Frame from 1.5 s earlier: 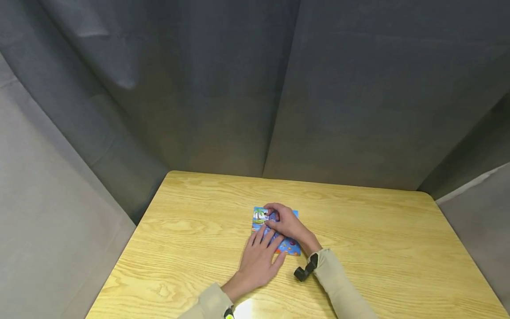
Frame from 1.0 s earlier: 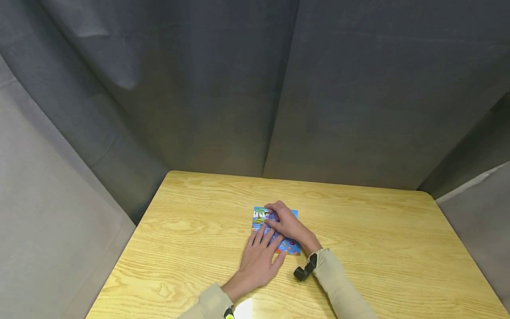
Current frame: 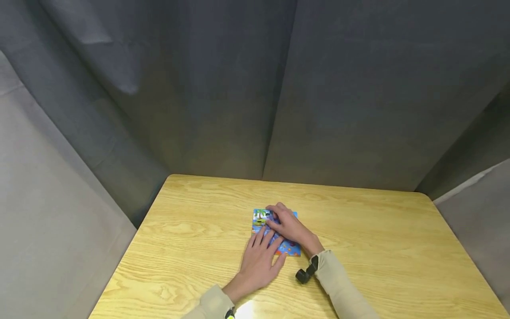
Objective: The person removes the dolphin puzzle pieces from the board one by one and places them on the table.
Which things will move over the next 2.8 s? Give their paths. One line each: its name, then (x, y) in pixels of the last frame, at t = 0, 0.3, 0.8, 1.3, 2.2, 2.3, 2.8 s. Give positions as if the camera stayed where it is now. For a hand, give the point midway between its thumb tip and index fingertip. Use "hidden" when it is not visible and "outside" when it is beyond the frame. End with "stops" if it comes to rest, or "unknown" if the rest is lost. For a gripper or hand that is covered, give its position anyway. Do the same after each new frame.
palm tree puzzle piece: (261, 216) (265, 217) (277, 216) (289, 216) (310, 213) stops
right hand: (273, 213) (276, 213) (286, 214) (298, 215) (319, 213) stops

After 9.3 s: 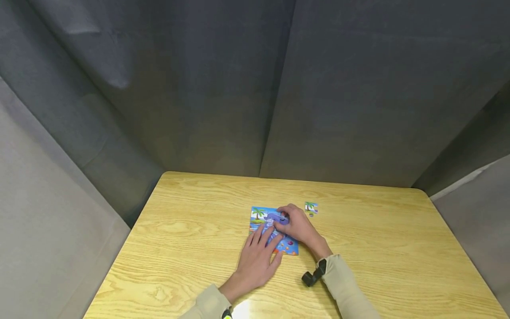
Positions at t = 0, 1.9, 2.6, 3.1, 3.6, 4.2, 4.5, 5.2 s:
purple dolphin-back puzzle piece: (274, 215) (319, 209) (329, 209) stops
right hand: (282, 216) (326, 210) (336, 209) (335, 209) (333, 209) (301, 218) (294, 218) (294, 220)

